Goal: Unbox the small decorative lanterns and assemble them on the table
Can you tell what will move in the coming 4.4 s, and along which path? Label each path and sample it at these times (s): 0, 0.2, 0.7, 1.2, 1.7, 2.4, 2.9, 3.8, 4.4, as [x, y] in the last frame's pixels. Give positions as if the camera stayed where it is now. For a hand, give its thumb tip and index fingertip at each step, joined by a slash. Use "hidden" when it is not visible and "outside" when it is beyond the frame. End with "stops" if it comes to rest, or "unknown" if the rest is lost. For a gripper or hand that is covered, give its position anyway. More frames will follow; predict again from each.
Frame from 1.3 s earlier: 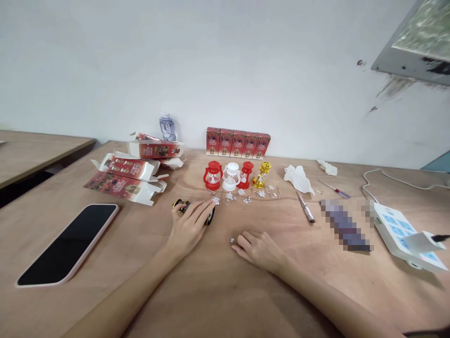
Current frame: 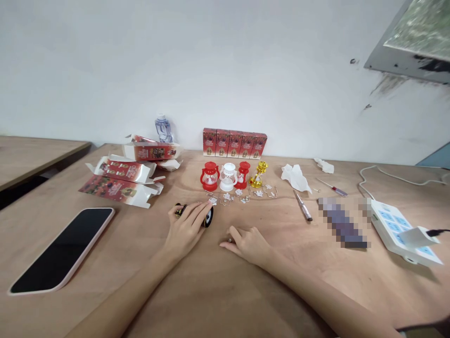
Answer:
bronze mini lantern: [195, 214] [195, 214] [195, 215] [197, 215] [200, 215] [236, 242] [276, 166] [273, 170] [273, 170]
left hand: [201, 217]/[213, 205] [202, 217]/[214, 204] [203, 217]/[215, 205] [204, 218]/[215, 204] [207, 223]/[223, 213] [234, 271]/[249, 276] [225, 248]/[234, 237] stops
right hand: [221, 245]/[231, 238] [222, 241]/[232, 240] [224, 245]/[231, 247] [270, 179]/[270, 188] [277, 175]/[274, 184] [240, 230]/[232, 214] [278, 159]/[278, 156] [258, 155]/[261, 140] [255, 151]/[262, 137]

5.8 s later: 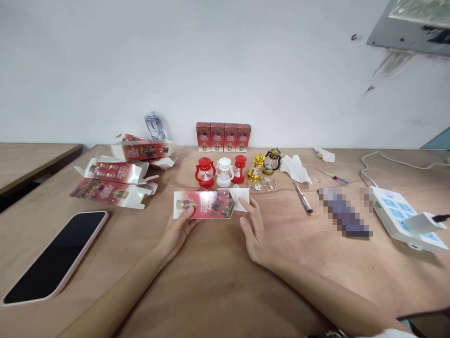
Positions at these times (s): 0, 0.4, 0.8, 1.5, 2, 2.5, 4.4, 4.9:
bronze mini lantern: hidden hidden [244, 201] [255, 203] stops
red lantern carton: [206, 204] [217, 211] [207, 206] [180, 213] [194, 216] [178, 206] [101, 144] [101, 144]
left hand: [194, 204]/[196, 201] [208, 223]/[201, 208] [199, 221]/[181, 204] [197, 225]/[195, 207] [208, 232]/[214, 216] [201, 227]/[209, 217] [191, 217]/[202, 210] [216, 230]/[221, 224]
right hand: [242, 218]/[237, 202] [237, 213]/[234, 214] [257, 196]/[254, 200] [256, 215]/[263, 204] [219, 246]/[232, 241] [223, 243]/[217, 235] unknown

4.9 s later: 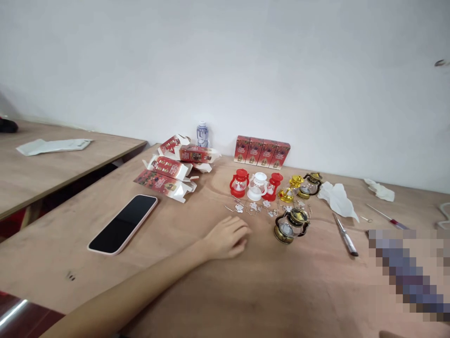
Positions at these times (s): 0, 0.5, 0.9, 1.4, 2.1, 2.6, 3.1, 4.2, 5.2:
bronze mini lantern: [291, 224] [290, 225] [285, 226] [236, 223] [214, 210] [214, 218] [194, 196] [218, 216] [231, 209]
thin wire lantern handle: hidden hidden hidden [262, 222] [243, 216] [232, 212] [230, 202] hidden hidden
left hand: [243, 240]/[249, 236] [290, 245]/[281, 213] [274, 231]/[274, 233] [226, 215]/[223, 217] [207, 202]/[205, 205] [205, 196]/[204, 200] [181, 187]/[180, 189] [211, 208]/[209, 208] [213, 202]/[213, 207]

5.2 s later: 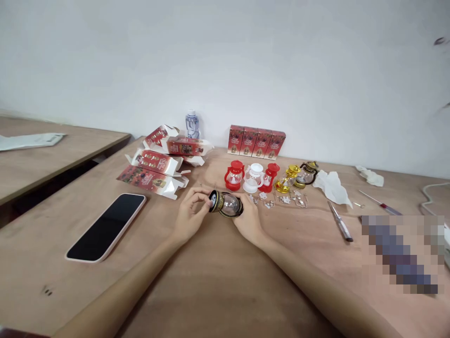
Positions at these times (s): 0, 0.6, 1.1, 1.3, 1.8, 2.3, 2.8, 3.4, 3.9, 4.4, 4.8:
bronze mini lantern: [227, 204] [240, 194] [237, 199] [235, 199] [234, 201] [234, 202] [234, 198] [236, 199] [236, 198] stops
left hand: [208, 198]/[208, 203] [206, 182]/[209, 181] [229, 205]/[226, 194] [225, 204]/[224, 194] [222, 205]/[219, 199] [223, 204]/[218, 200] [207, 185]/[205, 188] [221, 195]/[221, 197] [225, 198]/[226, 198] [227, 199]/[225, 202] [239, 213]/[232, 201]
right hand: [232, 210]/[229, 197] [232, 202]/[237, 191] [241, 205]/[241, 190] [243, 209]/[241, 189] [245, 211]/[239, 191] [242, 211]/[238, 191] [239, 208]/[238, 191] [240, 208]/[237, 189] [244, 209]/[240, 189] [245, 208]/[242, 189] [241, 206]/[245, 188]

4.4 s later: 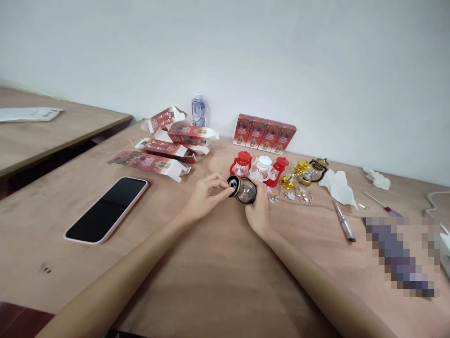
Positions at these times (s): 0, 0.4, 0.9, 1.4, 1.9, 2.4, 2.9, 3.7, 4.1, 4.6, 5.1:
bronze mini lantern: [243, 190] [246, 191] [253, 194] stops
left hand: [234, 190]/[231, 193] [246, 206]/[240, 193] [250, 216]/[243, 202] [244, 204]/[241, 202] [243, 203]/[241, 203] [241, 200]/[240, 200] [250, 214]/[241, 201] [248, 210]/[237, 203] [241, 200]/[241, 197] [240, 202]/[241, 199] [240, 202]/[240, 201]
right hand: [249, 201]/[248, 182] [246, 198]/[253, 180] [252, 190]/[263, 179] stops

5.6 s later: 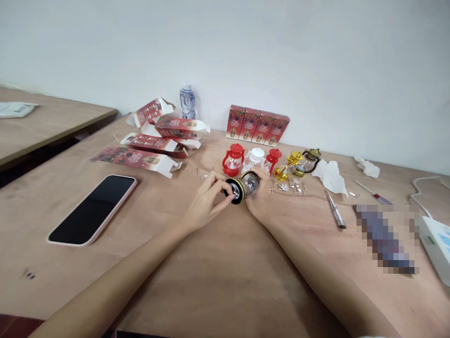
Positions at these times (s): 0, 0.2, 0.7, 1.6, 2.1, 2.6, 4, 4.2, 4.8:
bronze mini lantern: [243, 187] [242, 186] [243, 185] [240, 186] [241, 185] [241, 180] [246, 178] stops
left hand: [232, 194]/[231, 195] [230, 192]/[232, 191] [230, 191]/[230, 192] [227, 190]/[226, 191] [227, 191]/[227, 191] [209, 172]/[208, 175] [208, 202]/[210, 205] [204, 203]/[208, 207] [211, 167]/[207, 172]

